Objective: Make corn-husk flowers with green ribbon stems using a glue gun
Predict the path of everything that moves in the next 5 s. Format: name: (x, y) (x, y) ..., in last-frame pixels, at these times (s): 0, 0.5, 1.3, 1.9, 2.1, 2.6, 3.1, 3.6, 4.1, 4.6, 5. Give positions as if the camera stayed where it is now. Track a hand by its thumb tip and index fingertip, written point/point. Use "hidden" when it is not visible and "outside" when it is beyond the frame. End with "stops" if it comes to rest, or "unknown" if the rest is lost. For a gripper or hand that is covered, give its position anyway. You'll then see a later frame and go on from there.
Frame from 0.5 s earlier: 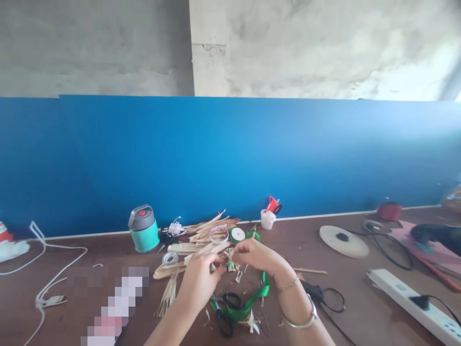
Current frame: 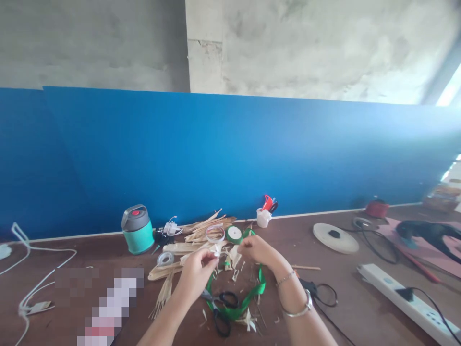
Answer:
small corn-husk flower with thin stem: (217, 249) (215, 243) (214, 241) (210, 239) (210, 239) (201, 234) (202, 235) (206, 238) stops
left hand: (218, 259)/(217, 262) (218, 250)/(218, 252) (215, 247)/(215, 248) (215, 245)/(214, 251) (215, 244)/(214, 249) (207, 238)/(206, 239) (210, 241)/(207, 241) (215, 243)/(214, 245) stops
right hand: (237, 249)/(239, 256) (254, 255)/(255, 252) (249, 262)/(250, 254) (254, 253)/(247, 253) (263, 255)/(254, 257) (229, 251)/(224, 246) (229, 251)/(224, 246) (226, 253)/(222, 249) (226, 253)/(223, 250) (222, 255)/(219, 252) (221, 250)/(220, 256)

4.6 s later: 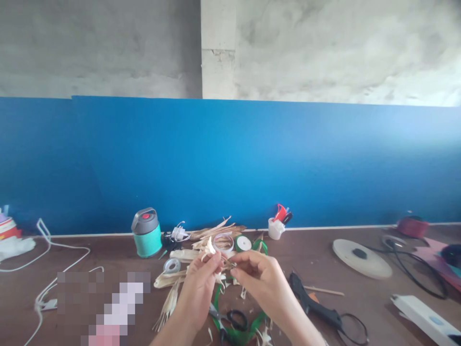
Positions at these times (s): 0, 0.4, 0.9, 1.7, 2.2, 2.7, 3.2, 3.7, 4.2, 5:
small corn-husk flower with thin stem: (211, 248) (212, 250) (214, 246) (213, 243) (211, 244) (217, 245) (212, 245) (213, 244) (225, 249) (235, 249)
left hand: (221, 253)/(221, 258) (224, 255)/(224, 255) (222, 258)/(223, 261) (221, 255)/(220, 261) (221, 255)/(221, 259) (225, 258)/(225, 260) (224, 261)/(226, 259) (223, 260)/(224, 263) (230, 265)/(230, 277) (232, 266)/(232, 267)
right hand: (231, 269)/(228, 265) (231, 264)/(229, 270) (227, 262)/(227, 271) (224, 268)/(229, 265) (228, 265)/(229, 261) (228, 262)/(229, 271) (224, 264)/(226, 274) (223, 264)/(228, 275) (230, 262)/(227, 264) (231, 253)/(231, 262)

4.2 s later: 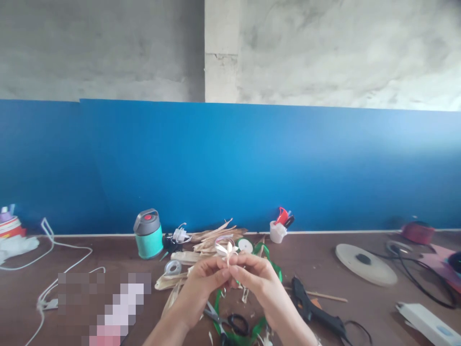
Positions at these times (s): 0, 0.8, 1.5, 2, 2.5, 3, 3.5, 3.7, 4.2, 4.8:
small corn-husk flower with thin stem: (227, 252) (237, 252) (234, 251) (236, 253) (234, 255) (224, 245) (223, 243) (223, 243) (231, 249) (232, 250)
left hand: (232, 267)/(232, 280) (234, 269)/(234, 270) (234, 269)/(237, 269) (232, 263)/(236, 266) (230, 266)/(231, 273) (222, 256)/(227, 261) (221, 254)/(226, 259) (221, 254)/(226, 260) (229, 260)/(230, 270) (235, 264)/(235, 273)
right hand: (232, 265)/(229, 267) (233, 256)/(233, 265) (232, 258)/(232, 267) (232, 264)/(234, 266) (230, 265)/(229, 266) (220, 274)/(222, 280) (221, 278)/(222, 283) (220, 278)/(221, 283) (232, 256)/(232, 262) (232, 258)/(235, 265)

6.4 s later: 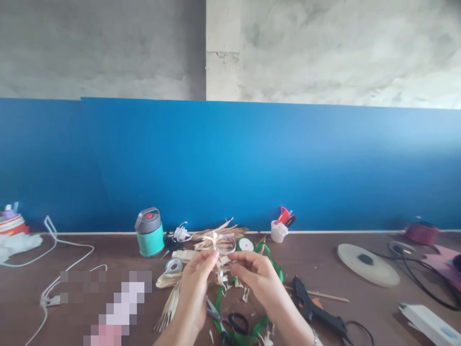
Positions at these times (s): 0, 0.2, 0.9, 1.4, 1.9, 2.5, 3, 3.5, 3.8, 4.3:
left hand: (219, 251)/(219, 258) (220, 251)/(219, 257) (227, 257)/(225, 262) (217, 249)/(221, 256) (217, 248)/(224, 254) (216, 249)/(222, 254) (216, 249)/(221, 253) (216, 249)/(221, 253) (218, 250)/(224, 256) (219, 252)/(224, 264)
right hand: (229, 265)/(227, 259) (231, 258)/(228, 261) (225, 264)/(229, 276) (226, 264)/(229, 271) (223, 270)/(229, 278) stops

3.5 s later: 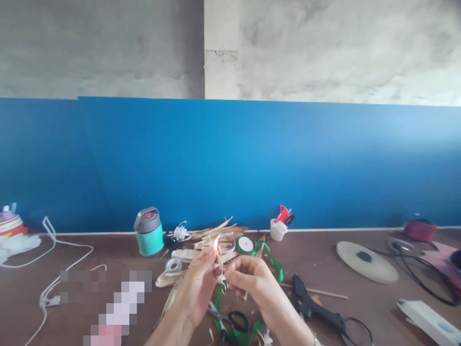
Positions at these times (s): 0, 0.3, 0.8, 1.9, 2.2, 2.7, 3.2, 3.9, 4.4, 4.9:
small corn-husk flower with thin stem: (216, 245) (217, 245) (217, 246) (219, 247) (218, 248) (221, 246) (221, 247) (224, 248) (210, 238) (208, 273)
left hand: (215, 248)/(220, 252) (217, 249)/(223, 255) (218, 251)/(223, 263) (221, 255)/(221, 269) (221, 256)/(221, 266) (224, 256)/(226, 268) (223, 257)/(222, 271) (227, 256)/(230, 262) (214, 246)/(217, 247) (214, 283)/(216, 287)
right hand: (224, 270)/(230, 278) (223, 267)/(229, 276) (223, 267)/(228, 277) (219, 266)/(225, 278) (221, 266)/(222, 279) (223, 263)/(223, 275) (222, 266)/(224, 274) (220, 270)/(224, 272) (247, 255)/(246, 262) (306, 286)/(297, 289)

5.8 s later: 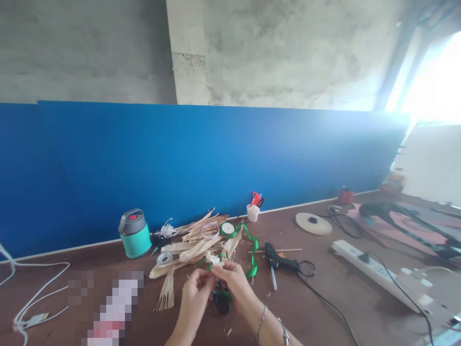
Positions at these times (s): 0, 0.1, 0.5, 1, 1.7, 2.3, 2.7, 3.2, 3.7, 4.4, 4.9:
small corn-husk flower with thin stem: (215, 260) (214, 261) (209, 260) (202, 256) (208, 259) (209, 259) (209, 260) (209, 259) (198, 256) (200, 257) (196, 253)
black hot glue gun: (280, 260) (280, 260) (280, 260) (274, 255) (225, 274) (225, 273) (226, 274) (225, 274) (259, 247) (277, 256) (277, 256)
small corn-husk piece with green base: (223, 255) (223, 255) (223, 255) (223, 255) (223, 255) (223, 255) (223, 255) (223, 255) (223, 255) (219, 257) (215, 259)
left hand: (217, 273)/(214, 279) (216, 274)/(213, 280) (210, 272)/(210, 278) (204, 267)/(204, 270) (208, 269)/(208, 274) (210, 269)/(209, 277) (210, 269)/(209, 276) (210, 268)/(210, 277) (202, 265)/(202, 269) (202, 265)/(202, 270) (199, 262)/(199, 267)
right hand: (211, 266)/(215, 275) (211, 266)/(215, 275) (226, 265)/(225, 268) (284, 264)/(277, 254) (231, 281)/(223, 278) (230, 279)/(226, 282) (231, 279)/(228, 284) (231, 280)/(226, 281) (266, 259)/(262, 250) (219, 252)/(220, 252) (218, 246)/(220, 252)

